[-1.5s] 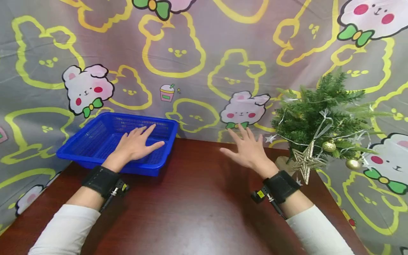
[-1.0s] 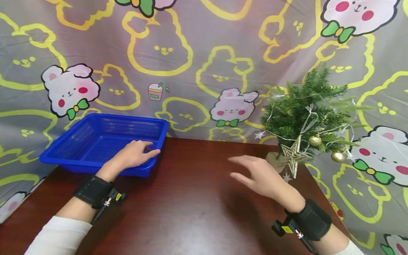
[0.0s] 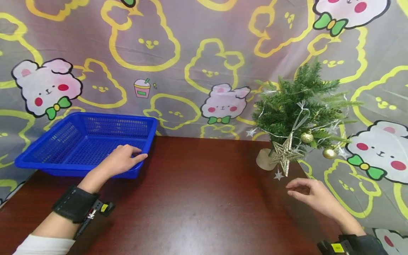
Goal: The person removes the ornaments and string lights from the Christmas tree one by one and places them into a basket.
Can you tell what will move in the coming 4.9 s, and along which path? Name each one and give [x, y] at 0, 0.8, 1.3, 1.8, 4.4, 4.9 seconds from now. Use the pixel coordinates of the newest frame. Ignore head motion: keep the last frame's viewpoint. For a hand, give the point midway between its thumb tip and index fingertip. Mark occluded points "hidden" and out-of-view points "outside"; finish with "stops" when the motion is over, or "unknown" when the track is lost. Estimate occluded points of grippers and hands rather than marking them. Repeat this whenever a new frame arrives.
small Christmas tree: [299, 112] [299, 112] [298, 111] [298, 111] hidden [238, 113]
right hand: [287, 191] [278, 161] [275, 163] [273, 161] unknown

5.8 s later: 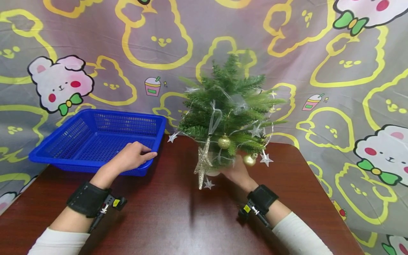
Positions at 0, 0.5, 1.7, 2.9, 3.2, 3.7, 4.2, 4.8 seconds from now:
small Christmas tree: [226, 112] [220, 110] [213, 108] stops
left hand: [154, 156] [154, 154] [155, 154] [155, 154] [154, 154] [154, 138] [178, 131] [220, 150]
right hand: [215, 163] [211, 162] [205, 164] [237, 163] [261, 146] [270, 126] [264, 124] [259, 125]

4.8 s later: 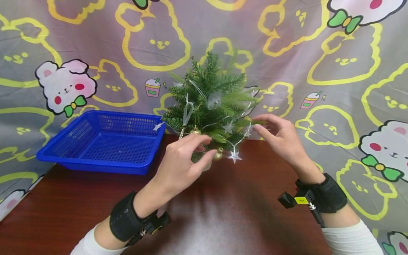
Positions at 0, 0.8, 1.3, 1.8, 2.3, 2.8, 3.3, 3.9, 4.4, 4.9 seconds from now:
smooth gold ball ornament: [217, 154] [218, 152] [217, 151] hidden hidden hidden [202, 150] [199, 150] [203, 148] [208, 155]
left hand: [213, 147] [223, 150] [222, 149] [219, 144] [215, 139] [216, 142] [214, 143] [213, 141] [220, 138] [226, 144]

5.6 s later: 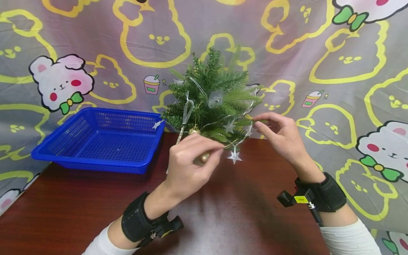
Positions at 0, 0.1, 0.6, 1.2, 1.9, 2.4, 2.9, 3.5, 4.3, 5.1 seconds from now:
smooth gold ball ornament: [202, 159] [197, 159] [173, 152] [143, 141] [132, 135] hidden hidden hidden hidden hidden
left hand: [223, 149] [220, 149] [189, 142] [156, 128] [141, 124] [136, 126] [133, 132] [134, 138] [138, 150] [138, 159]

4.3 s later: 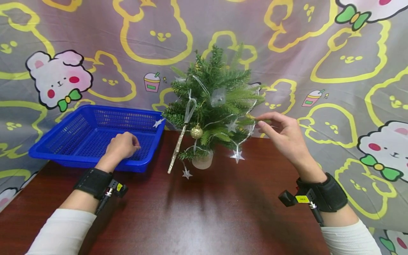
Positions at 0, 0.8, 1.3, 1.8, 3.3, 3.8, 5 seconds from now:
left hand: [138, 149] [138, 158] [137, 160] [137, 160] [182, 114] [191, 117] [195, 119]

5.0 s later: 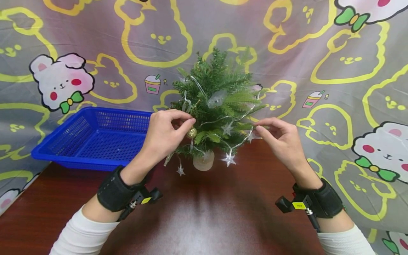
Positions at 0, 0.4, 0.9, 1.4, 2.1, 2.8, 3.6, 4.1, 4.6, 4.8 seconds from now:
glittery gold ball ornament: [192, 132] [191, 129] [189, 130] [187, 129] [186, 125] [185, 127] [184, 128] [173, 127] [160, 125] [158, 125]
left hand: [194, 120] [192, 117] [192, 115] [192, 112] [191, 107] [192, 107] [191, 109] [179, 107] [165, 105] [162, 106]

